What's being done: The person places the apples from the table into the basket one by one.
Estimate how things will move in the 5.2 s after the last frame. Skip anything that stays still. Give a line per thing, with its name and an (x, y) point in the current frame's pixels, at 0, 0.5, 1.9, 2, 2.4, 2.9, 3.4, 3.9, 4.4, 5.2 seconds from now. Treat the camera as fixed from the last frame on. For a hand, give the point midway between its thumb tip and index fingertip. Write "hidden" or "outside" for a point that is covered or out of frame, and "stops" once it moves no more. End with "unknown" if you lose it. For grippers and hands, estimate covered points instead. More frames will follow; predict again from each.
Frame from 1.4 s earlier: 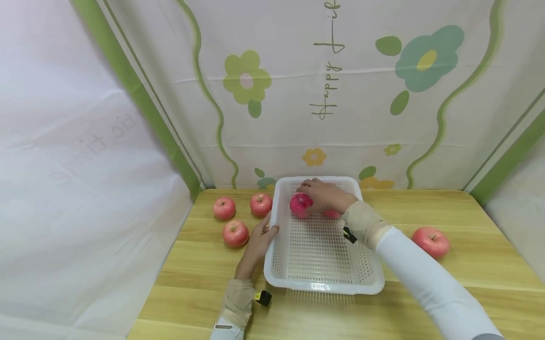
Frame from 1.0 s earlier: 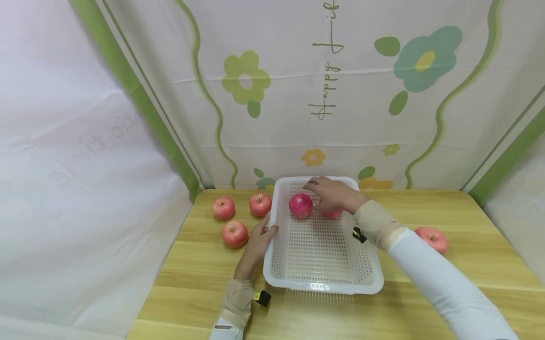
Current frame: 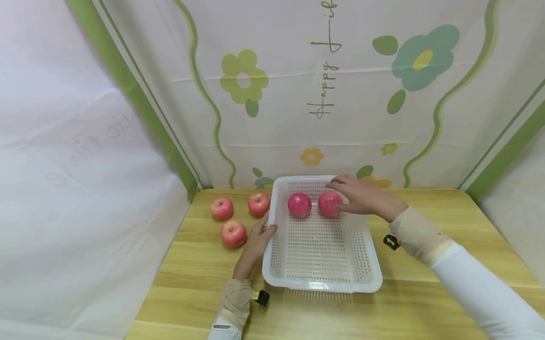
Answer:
right hand: (333, 198) (345, 199) (385, 208) (388, 209) (399, 218) (409, 226) (416, 236) (419, 242) stops

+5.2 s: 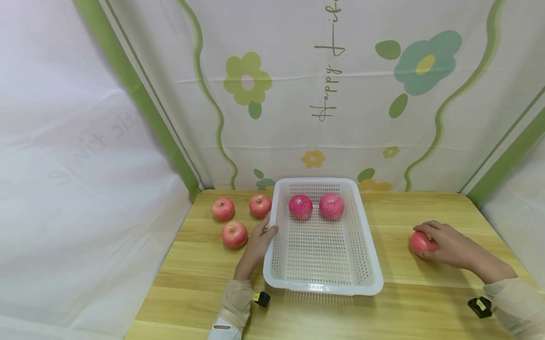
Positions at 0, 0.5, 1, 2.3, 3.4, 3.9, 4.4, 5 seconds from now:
red apple: (425, 244) (424, 244) (422, 240) (414, 224) (398, 218) (391, 215) (386, 213) (379, 209)
right hand: (420, 245) (420, 245) (417, 241) (409, 226) (393, 220) (387, 217) (382, 214) (376, 211)

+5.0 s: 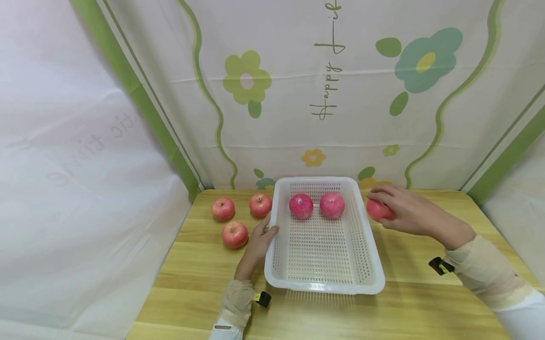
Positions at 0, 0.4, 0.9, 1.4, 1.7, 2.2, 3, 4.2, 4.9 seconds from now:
red apple: (381, 208) (374, 206) (366, 206) (360, 207) (356, 207) (350, 205) (340, 210) (336, 220) (336, 224)
right hand: (377, 210) (371, 209) (361, 209) (356, 209) (352, 209) (346, 208) (337, 214) (331, 225) (332, 230)

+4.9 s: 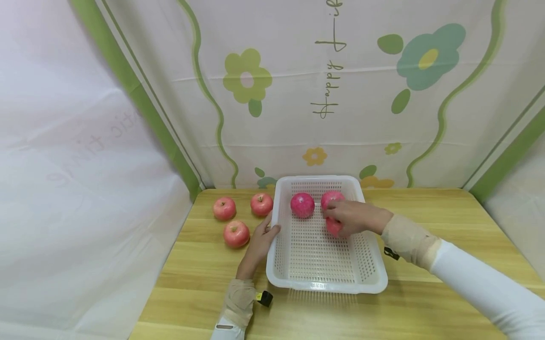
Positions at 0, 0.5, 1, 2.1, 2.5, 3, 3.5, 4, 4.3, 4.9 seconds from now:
right hand: (334, 229) (333, 232) (333, 232) (336, 225) (344, 222) (362, 217) stops

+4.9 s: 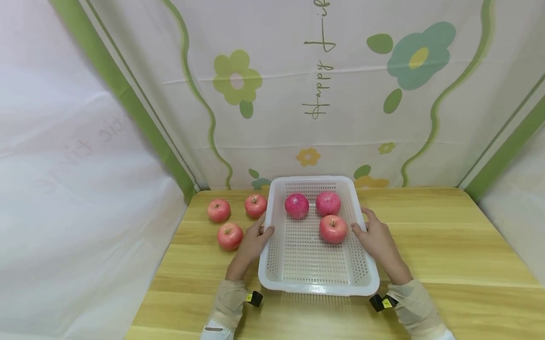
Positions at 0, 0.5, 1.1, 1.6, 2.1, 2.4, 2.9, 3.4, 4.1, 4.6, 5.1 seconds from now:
red apple: (230, 237) (230, 237) (230, 237) (230, 237) (230, 237) (230, 237) (232, 236) (232, 236) (230, 235) (230, 230) (231, 222)
left hand: (272, 218) (271, 217) (254, 217) (234, 222) (232, 231) (233, 233) (234, 237) (235, 236) (233, 235) (232, 230) (233, 223)

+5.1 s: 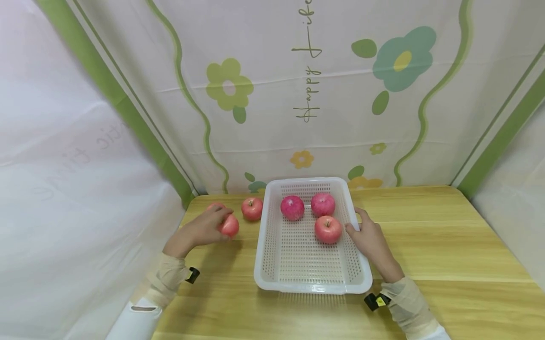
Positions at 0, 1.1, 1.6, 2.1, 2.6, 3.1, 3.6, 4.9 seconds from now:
red apple: (227, 225) (244, 218) (256, 214) (263, 211) (271, 211) (277, 214) (281, 217) (292, 226)
left hand: (229, 226) (249, 219) (260, 217) (266, 211) (276, 213) (282, 216) (284, 218) (296, 229)

